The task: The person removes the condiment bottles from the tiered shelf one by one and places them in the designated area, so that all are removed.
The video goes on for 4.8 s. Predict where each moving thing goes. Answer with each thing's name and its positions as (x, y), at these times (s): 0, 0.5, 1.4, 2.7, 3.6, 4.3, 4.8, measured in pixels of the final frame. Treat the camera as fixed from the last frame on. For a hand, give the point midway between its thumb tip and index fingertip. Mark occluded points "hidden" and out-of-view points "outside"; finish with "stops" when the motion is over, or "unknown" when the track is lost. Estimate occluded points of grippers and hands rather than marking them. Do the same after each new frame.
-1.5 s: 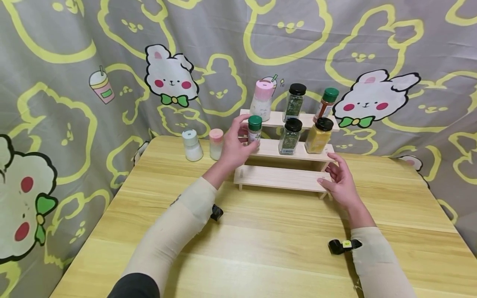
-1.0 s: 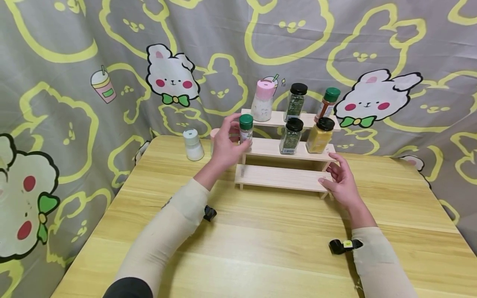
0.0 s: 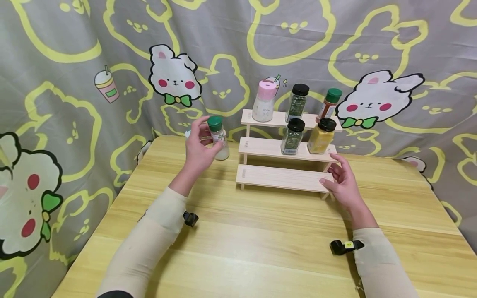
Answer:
small green-capped spice bottle: (217, 130) (198, 133) (170, 137) (168, 137) (172, 142) stops
left hand: (216, 129) (198, 131) (170, 136) (166, 137) stops

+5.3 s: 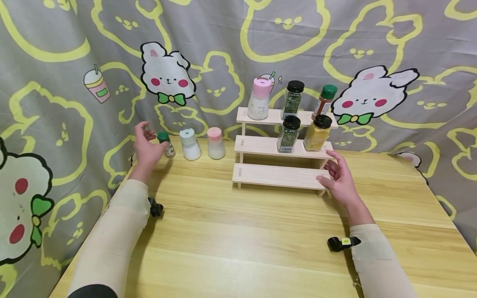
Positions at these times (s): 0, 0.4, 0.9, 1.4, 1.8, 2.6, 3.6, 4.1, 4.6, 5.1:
left hand: (156, 132) (154, 124) (160, 112) (172, 104) (189, 101) (220, 105) (263, 121) (276, 124) (287, 127) (290, 129)

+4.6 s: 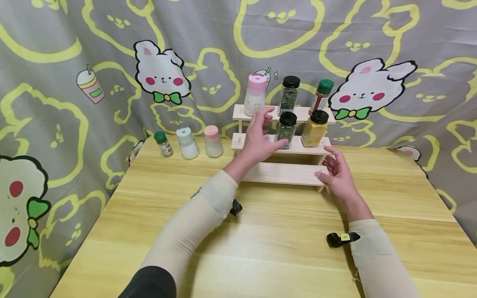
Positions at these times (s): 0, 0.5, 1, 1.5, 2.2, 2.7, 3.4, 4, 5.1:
black-capped jar of green herbs: (285, 131) (285, 131) (285, 130) (285, 130) (284, 129) (283, 126) (270, 122) (247, 120) (221, 134)
left hand: (283, 123) (286, 126) (288, 126) (288, 126) (288, 125) (286, 123) (273, 119) (249, 117) (221, 131)

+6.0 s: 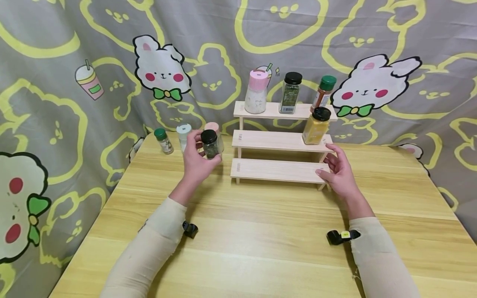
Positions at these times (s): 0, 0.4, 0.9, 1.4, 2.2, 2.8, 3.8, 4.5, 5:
black-capped jar of green herbs: (211, 146) (210, 151) (210, 153) (211, 156) stops
left hand: (211, 143) (210, 149) (210, 152) (210, 154) (210, 155) (213, 147) (231, 134) (255, 132) (275, 130)

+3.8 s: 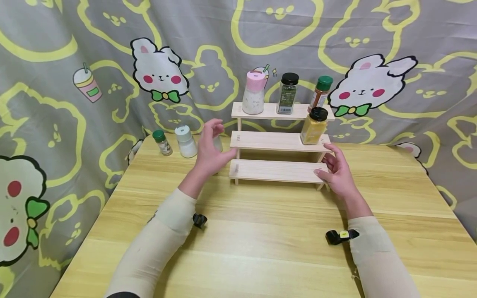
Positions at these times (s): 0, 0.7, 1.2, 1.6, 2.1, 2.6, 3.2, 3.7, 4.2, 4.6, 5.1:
left hand: (229, 135) (252, 132) (272, 130) (286, 129) (296, 127) (305, 125) (313, 123) stops

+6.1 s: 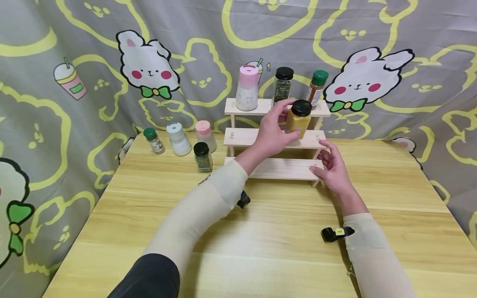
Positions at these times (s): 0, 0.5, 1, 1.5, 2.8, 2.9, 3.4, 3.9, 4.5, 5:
black-capped jar of yellow powder: (298, 119) (292, 117) (276, 116) (253, 112) (195, 116) (192, 118) (181, 124) (173, 137) (172, 146) (172, 151)
left hand: (299, 115) (292, 113) (276, 112) (252, 107) (191, 111) (189, 112) (178, 119) (169, 133) (169, 145) (169, 150)

